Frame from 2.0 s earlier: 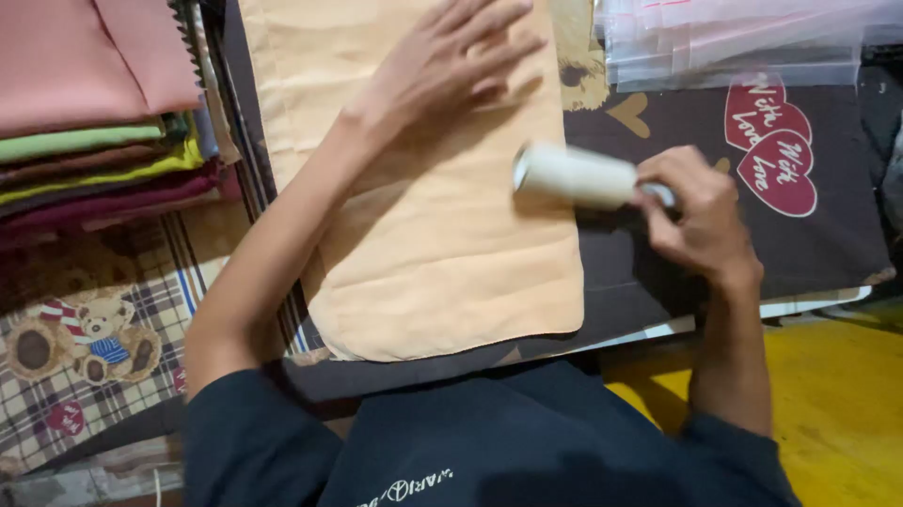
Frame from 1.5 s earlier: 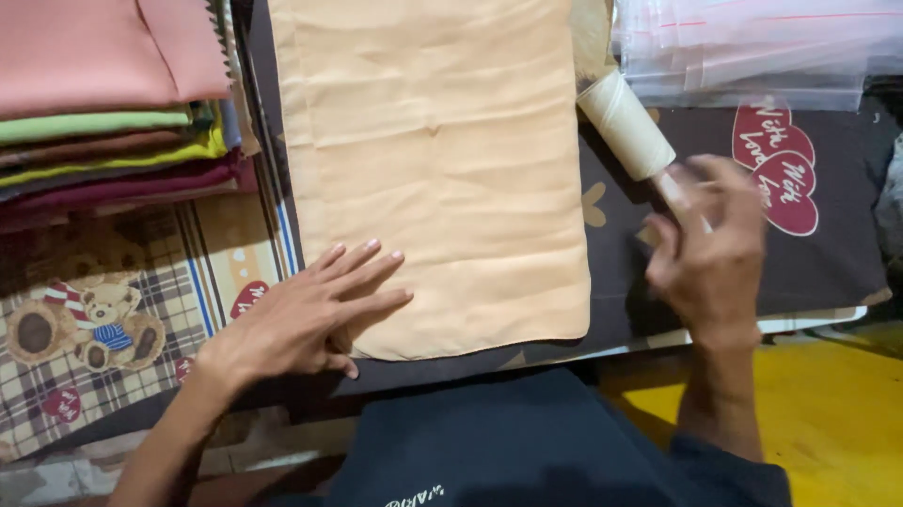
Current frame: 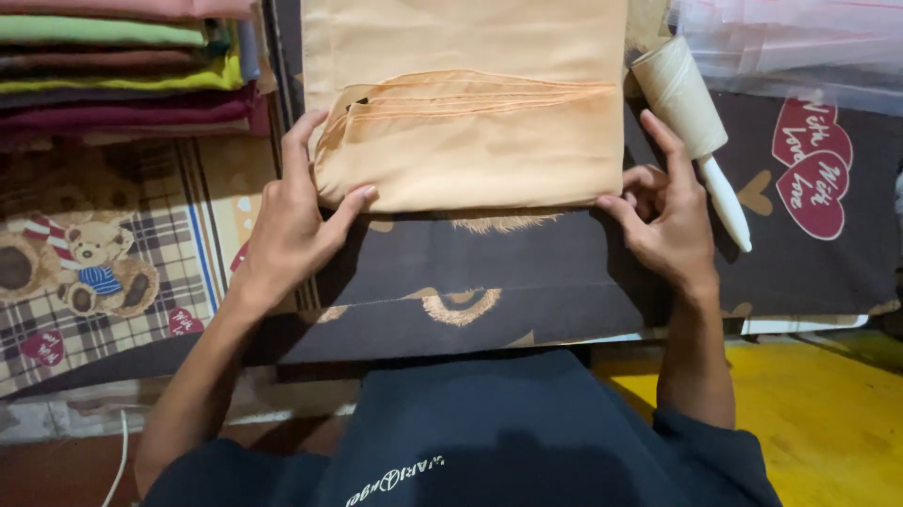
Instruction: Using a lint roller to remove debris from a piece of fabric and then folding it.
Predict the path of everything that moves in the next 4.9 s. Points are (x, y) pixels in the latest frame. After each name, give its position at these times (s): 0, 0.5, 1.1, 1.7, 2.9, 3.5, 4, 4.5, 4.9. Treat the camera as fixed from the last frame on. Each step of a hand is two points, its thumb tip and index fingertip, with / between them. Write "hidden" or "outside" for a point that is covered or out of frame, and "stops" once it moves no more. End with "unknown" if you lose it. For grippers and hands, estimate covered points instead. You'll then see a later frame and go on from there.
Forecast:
white lint roller: (694, 132) (694, 132) (694, 132) (694, 132) (694, 132) (694, 132) (698, 128) (621, 249) (676, 238)
peach fabric: (466, 101) (473, 148) (485, 125) (482, 152) (476, 124) (483, 130) stops
left hand: (372, 194)/(323, 105) (386, 273)/(355, 195) (381, 30)/(379, 35) (424, 95)/(408, 10) (437, 35)/outside (469, 45)/outside (539, 86)/(567, 53) (604, 175)/(603, 153) (575, 195)/(588, 177)
right hand: (600, 197)/(646, 114) (606, 279)/(627, 178) unknown

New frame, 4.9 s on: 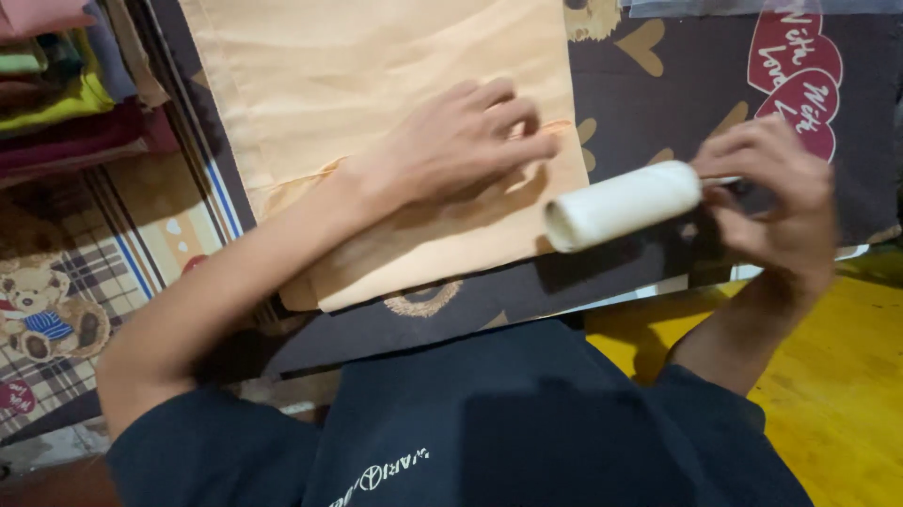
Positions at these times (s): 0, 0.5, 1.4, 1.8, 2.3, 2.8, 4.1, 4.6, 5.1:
white lint roller: (645, 199) (658, 180) (580, 169) (587, 187) (580, 171) (579, 214) (590, 200) (578, 170) (570, 124)
left hand: (529, 165)/(540, 143) (417, 152)/(422, 144) (539, 157)/(585, 132) (534, 162)/(584, 132) (531, 161)/(581, 136) (530, 160)/(579, 136) (527, 314)/(564, 264) stops
right hand: (698, 183)/(693, 175) (698, 168)/(708, 162) (635, 163)/(621, 166) (639, 175)/(631, 178) (629, 172)/(622, 171) (628, 199)/(622, 201) (657, 186)/(643, 187) (636, 164)/(623, 160) (622, 128)/(620, 122)

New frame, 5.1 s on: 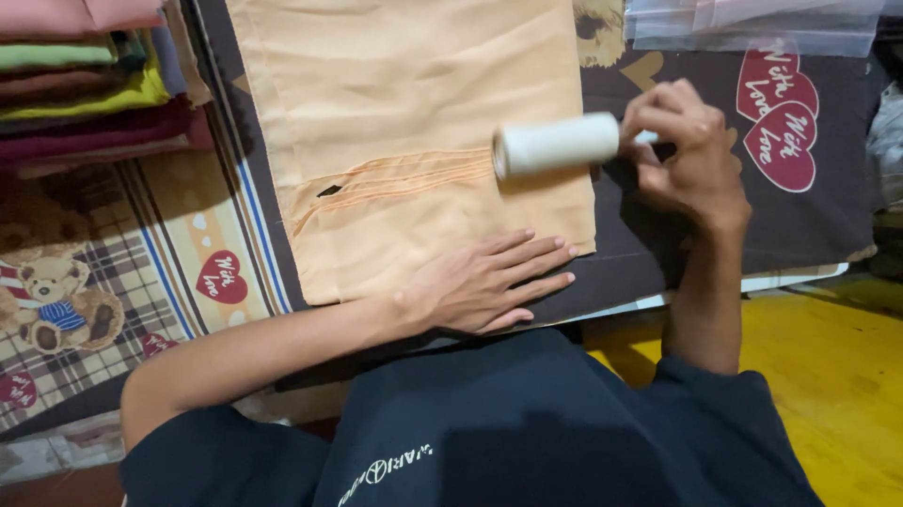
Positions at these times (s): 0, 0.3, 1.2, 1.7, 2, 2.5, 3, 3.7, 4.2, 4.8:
white lint roller: (584, 141) (589, 196) (569, 199) (527, 219) (517, 211) (513, 221) (505, 202) (503, 196) (499, 221) (485, 159)
left hand: (534, 318)/(573, 277) (533, 318)/(573, 277) (530, 328)/(573, 297) (498, 351)/(538, 316) (492, 348)/(536, 318) stops
right hand: (628, 148)/(626, 142) (649, 194)/(631, 188) (626, 192)/(611, 190) (584, 207)/(572, 210) (568, 197)/(561, 210) (563, 202)/(561, 214) (562, 191)/(557, 199) (557, 189)/(549, 196) (547, 201)/(540, 209) (537, 166)/(528, 170)

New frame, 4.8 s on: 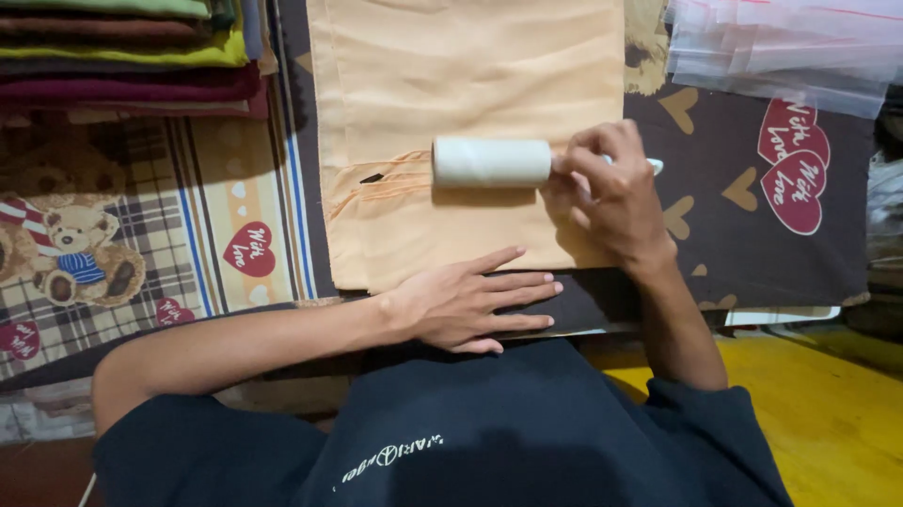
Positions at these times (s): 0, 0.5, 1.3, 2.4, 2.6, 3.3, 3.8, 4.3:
white lint roller: (523, 163) (549, 163) (536, 268) (532, 246) (535, 251) (532, 273) (537, 269) (533, 223)
left hand: (504, 349)/(551, 322) (520, 335)/(560, 301) (534, 182)/(561, 165) stops
right hand: (572, 176)/(565, 178) (587, 169)/(593, 179) (595, 252)/(578, 250) (589, 242)/(575, 245) (592, 240)/(578, 241) (580, 252)/(571, 257) (586, 241)/(580, 250) (574, 229)/(572, 228)

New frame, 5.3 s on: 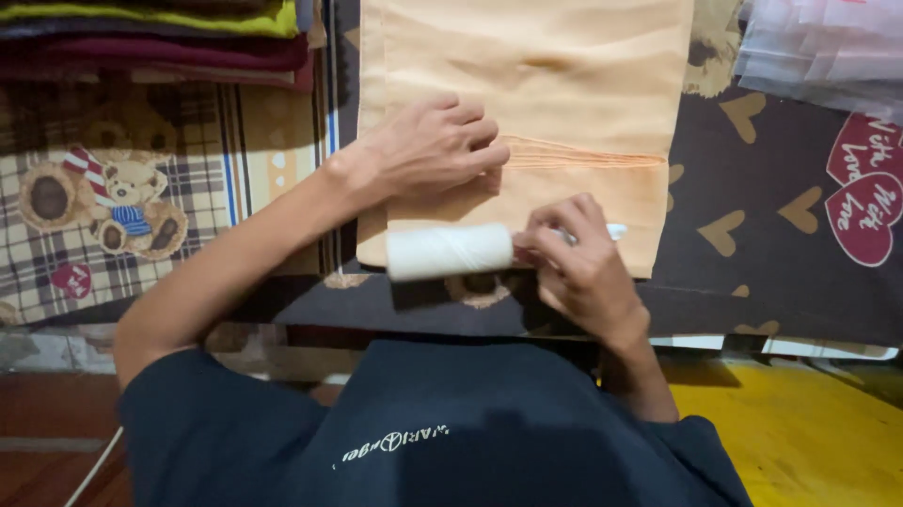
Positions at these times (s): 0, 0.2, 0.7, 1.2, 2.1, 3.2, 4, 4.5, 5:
white lint roller: (483, 248) (469, 244) (469, 291) (486, 254) (492, 220) (499, 227) (559, 222) (564, 263) (589, 257)
left hand: (503, 185)/(487, 155) (499, 171)/(481, 148) (493, 161)/(474, 149) (496, 161)/(472, 149) (498, 163)/(476, 145) (498, 164)/(472, 147) (493, 174)/(520, 170) (499, 169)/(541, 177) (508, 159)/(540, 166)
right hand: (535, 239)/(525, 238) (533, 247)/(515, 245) (520, 257)/(509, 280) (540, 237)/(532, 256) (524, 232)/(537, 229) (546, 234)/(542, 235) (602, 230)/(596, 239) (612, 256)/(605, 267) (644, 248)/(634, 259)

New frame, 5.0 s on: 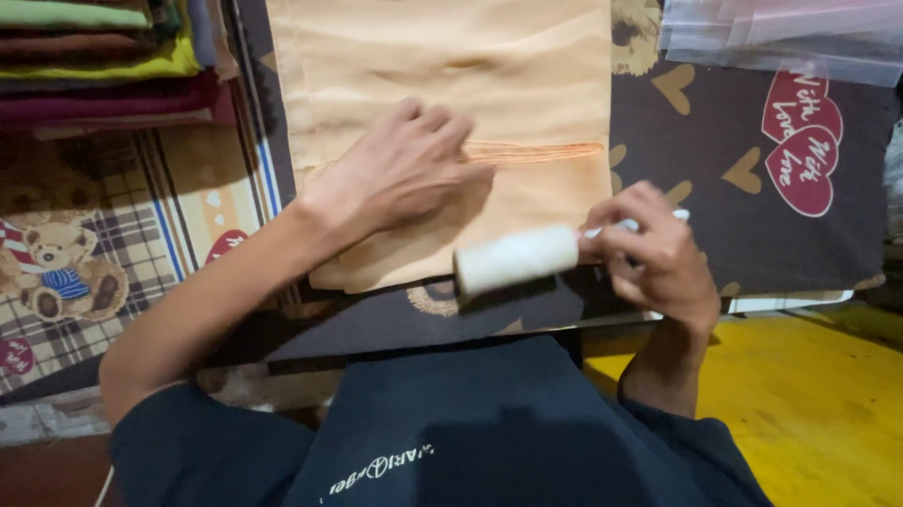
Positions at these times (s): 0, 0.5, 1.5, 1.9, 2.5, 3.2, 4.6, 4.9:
white lint roller: (549, 251) (578, 235) (627, 215) (627, 146) (597, 181) (577, 102) (492, 134) (487, 193)
left hand: (456, 163)/(489, 165) (550, 149)/(561, 150) (545, 304)/(592, 283) (541, 319)/(587, 277) (537, 317)/(583, 280) (535, 315)/(582, 282) (509, 334)/(557, 281) (510, 334)/(555, 281)
right hand: (601, 234)/(592, 247) (631, 226)/(626, 238) (681, 203)/(681, 207) (678, 160)/(674, 154) (646, 178)/(642, 171) (632, 117)/(626, 107) (546, 139)/(535, 141) (545, 171)/(530, 179)

